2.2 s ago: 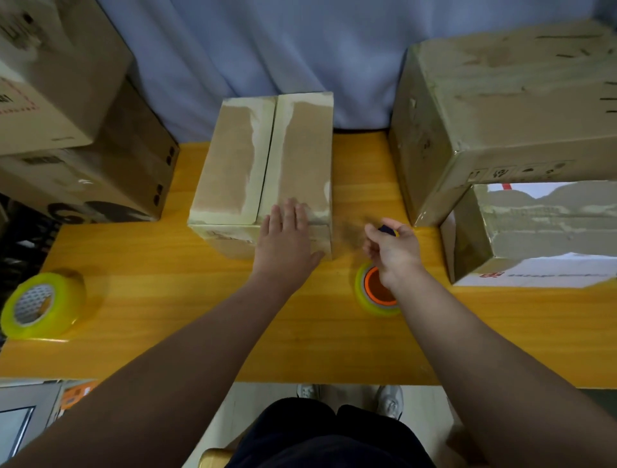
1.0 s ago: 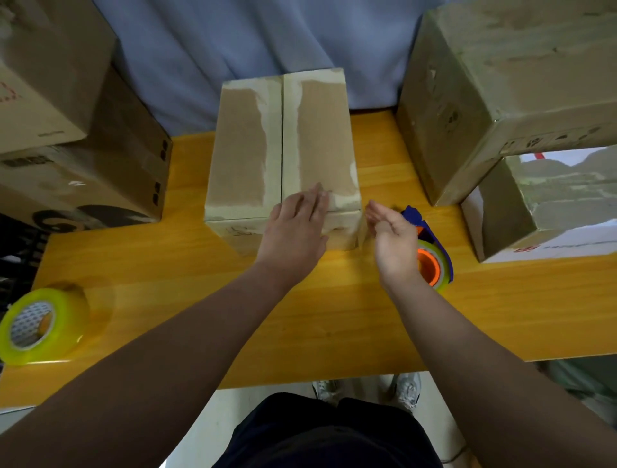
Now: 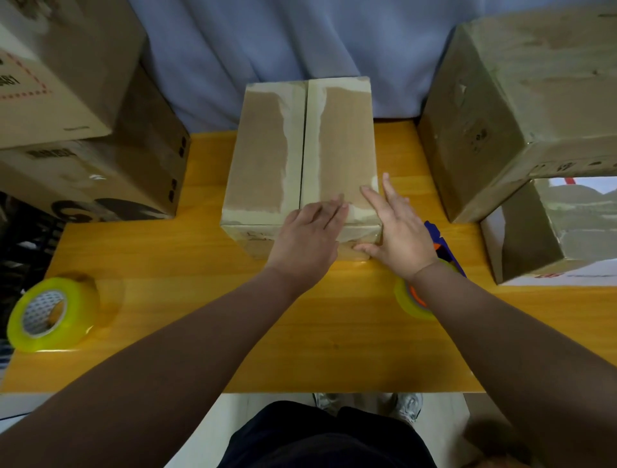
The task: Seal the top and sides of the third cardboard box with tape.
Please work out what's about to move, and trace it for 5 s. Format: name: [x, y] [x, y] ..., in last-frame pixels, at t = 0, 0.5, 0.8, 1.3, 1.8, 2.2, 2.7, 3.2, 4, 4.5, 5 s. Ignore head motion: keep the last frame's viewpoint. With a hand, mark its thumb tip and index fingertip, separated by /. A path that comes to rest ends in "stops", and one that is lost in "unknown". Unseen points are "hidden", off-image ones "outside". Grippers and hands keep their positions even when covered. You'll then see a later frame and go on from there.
small cardboard box with pale torn seams: [304, 166] [304, 167] [304, 165] [310, 165] [303, 176] [307, 171] [304, 168] [310, 167] [310, 167] [310, 176] [295, 195]
left hand: [335, 242]/[338, 200] [322, 243]/[336, 206] [327, 242]/[338, 204] [346, 247]/[344, 195] [260, 220]/[273, 197] [269, 244]/[273, 198] [322, 224]/[325, 179] [343, 238]/[340, 188] [376, 228]/[360, 174] [257, 242]/[258, 197] [313, 283]/[315, 254]
right hand: [354, 245]/[363, 185] [368, 231]/[357, 210] [368, 241]/[368, 211] [388, 212]/[386, 234] [316, 205]/[323, 188] [262, 237]/[276, 183] [325, 210]/[322, 175] [365, 244]/[356, 180] [390, 197]/[385, 194] [397, 195]/[386, 223] [385, 188]/[403, 186]

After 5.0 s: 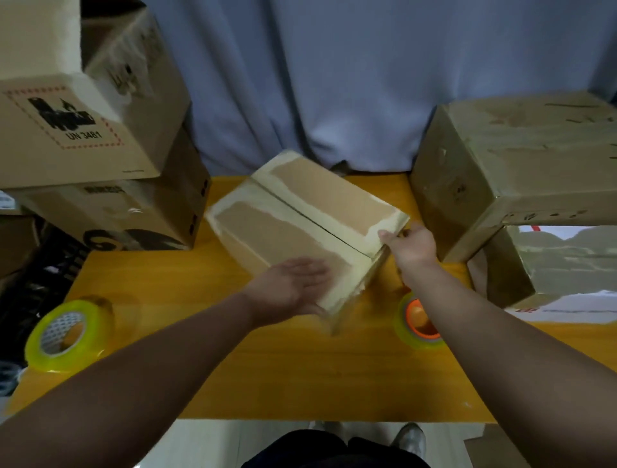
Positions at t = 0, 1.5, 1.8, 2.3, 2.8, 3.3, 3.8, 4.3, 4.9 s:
small cardboard box with pale torn seams: [307, 232] [322, 233] [338, 215] stops
blue and orange tape dispenser with roll: [420, 317] [420, 317] [420, 317] [435, 300] [532, 189] [487, 204] [392, 211] [327, 254] [330, 266]
left hand: [321, 309]/[322, 284] [379, 296]/[376, 264] [408, 256]/[404, 216] [390, 257]/[387, 224] [470, 140]/[453, 187] [410, 179]/[410, 190] [304, 209]/[300, 216] [244, 259]/[239, 269] [261, 255]/[239, 275]
right hand: [382, 229]/[398, 228] [379, 235]/[384, 231] [430, 247]/[432, 231] [439, 297]/[439, 279] [478, 204]/[479, 151] [441, 217]/[436, 169] [371, 218]/[340, 161] [347, 262]/[305, 218] [332, 263]/[300, 223]

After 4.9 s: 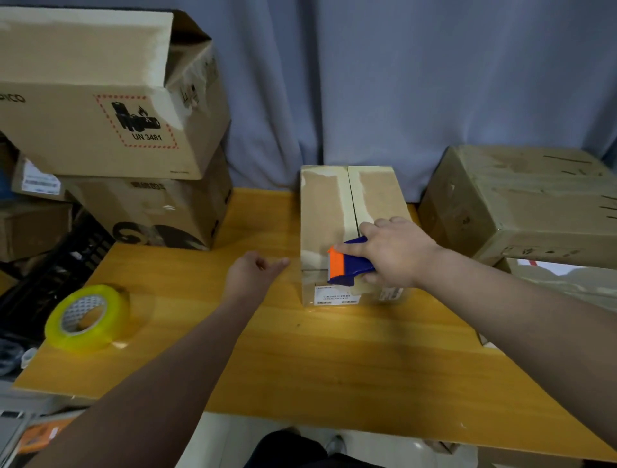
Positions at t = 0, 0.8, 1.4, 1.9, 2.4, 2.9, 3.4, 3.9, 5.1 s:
blue and orange tape dispenser with roll: [359, 262] [342, 262] [344, 263] [343, 262] [341, 263] [341, 263] [343, 261] [386, 256] [379, 262]
left hand: [285, 257]/[264, 272] [277, 262]/[259, 274] [297, 274]/[286, 300] [273, 261]/[279, 267] [295, 287]/[292, 253] [319, 286]/[315, 238] [304, 283]/[311, 263] [309, 287]/[314, 251] [343, 283]/[343, 245]
right hand: [350, 269]/[325, 231] [333, 267]/[313, 237] [333, 267]/[315, 239] [334, 268]/[316, 240] [334, 268]/[319, 243] [333, 268]/[316, 243] [337, 267]/[313, 236] [381, 265]/[350, 236] [382, 262]/[355, 245]

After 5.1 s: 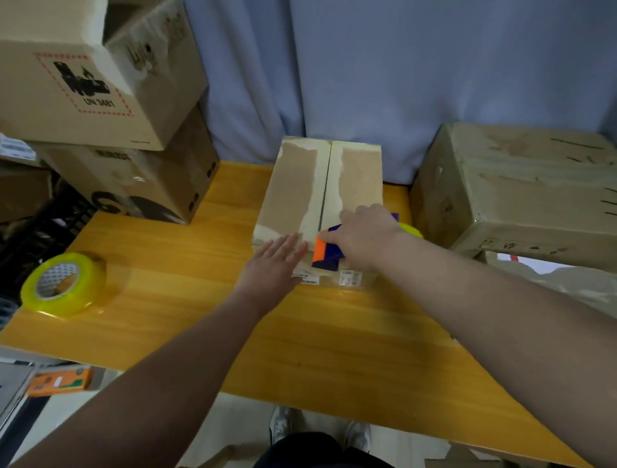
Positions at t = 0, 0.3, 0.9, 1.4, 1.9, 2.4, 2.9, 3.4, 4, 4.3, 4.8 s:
small cardboard box with pale torn seams: [320, 206] [320, 208] [319, 211] [323, 207] [335, 214] [336, 214] [339, 209] [341, 208] [344, 208] [342, 208] [340, 212]
blue and orange tape dispenser with roll: [341, 249] [372, 245] [392, 254] [392, 254] [483, 259] [456, 270] [426, 312] [423, 312] [405, 312] stops
left hand: [303, 268]/[306, 228] [301, 265]/[298, 226] [359, 283]/[355, 237] [351, 272]/[356, 234] [361, 269]/[355, 230] [362, 269]/[353, 232] [369, 269]/[355, 230] [369, 275]/[358, 232] [373, 279]/[368, 239] [367, 283]/[365, 240] [352, 273]/[362, 232]
right hand: [341, 249]/[317, 229] [370, 251]/[346, 221] [392, 255]/[367, 233] [390, 256]/[366, 230] [471, 272]/[440, 228] [452, 277]/[431, 258] [409, 297]/[410, 287] [411, 292]/[429, 277] [395, 272]/[389, 283] [368, 275]/[364, 288] [372, 278]/[379, 289]

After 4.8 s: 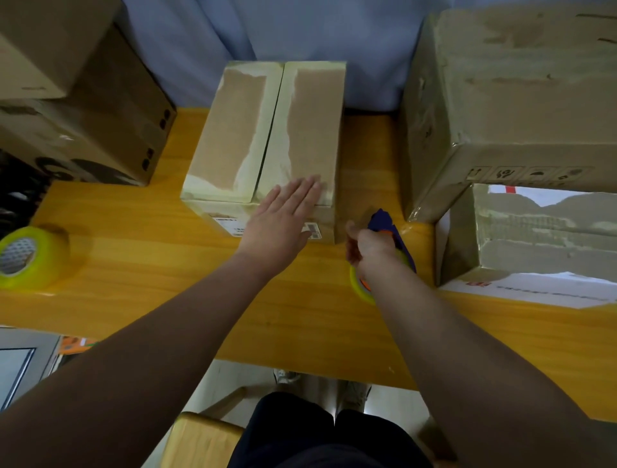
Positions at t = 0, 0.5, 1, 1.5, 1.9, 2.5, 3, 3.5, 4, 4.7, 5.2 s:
small cardboard box with pale torn seams: [269, 149] [267, 146] [267, 148] [263, 146] [262, 145] [261, 140] [258, 141] [247, 138] [236, 135] [256, 138] [259, 139]
left hand: [311, 223]/[316, 173] [312, 221]/[317, 171] [302, 218]/[306, 168] [290, 215]/[286, 165] [286, 211]/[286, 162] [283, 207]/[286, 162] [200, 218]/[187, 168] [197, 193]/[221, 156] [214, 201]/[230, 151] [295, 212]/[302, 156] [327, 200]/[331, 148]
right hand: [342, 227]/[349, 239] [362, 214]/[372, 209] [339, 231]/[341, 173] [324, 225]/[314, 176] [324, 209]/[303, 171] [305, 212]/[328, 150] [304, 211]/[305, 167] [212, 195]/[232, 150] [227, 192]/[250, 148] [298, 213]/[315, 154] [322, 178]/[332, 172]

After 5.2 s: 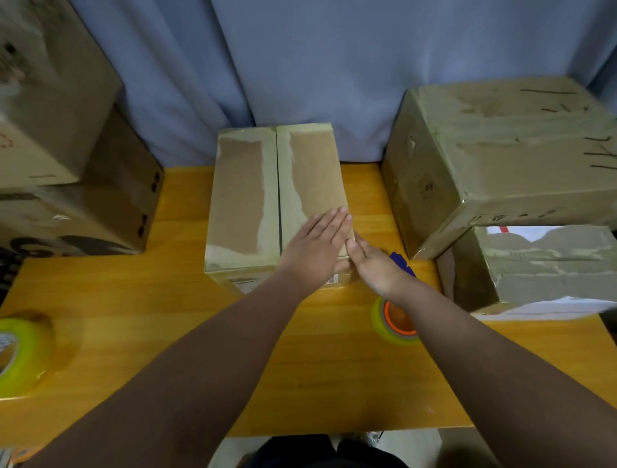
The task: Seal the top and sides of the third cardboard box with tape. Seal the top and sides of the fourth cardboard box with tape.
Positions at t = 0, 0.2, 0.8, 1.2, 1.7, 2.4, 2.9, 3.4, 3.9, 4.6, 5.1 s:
small cardboard box with pale torn seams: [279, 205] [277, 207] [270, 212] [270, 216] [232, 241] [232, 243] [186, 57] outside outside outside hidden
left hand: [352, 256]/[350, 209] [315, 264]/[315, 220] [240, 270]/[253, 233] [216, 291]/[249, 245] [316, 295]/[329, 254] [159, 259]/[147, 235] outside outside [578, 61]/[555, 24] outside outside
right hand: [346, 236]/[347, 227] [352, 236]/[351, 228] [357, 240]/[376, 242] [346, 236]/[369, 266] [328, 230]/[323, 238] [335, 240]/[343, 233] outside outside outside outside outside

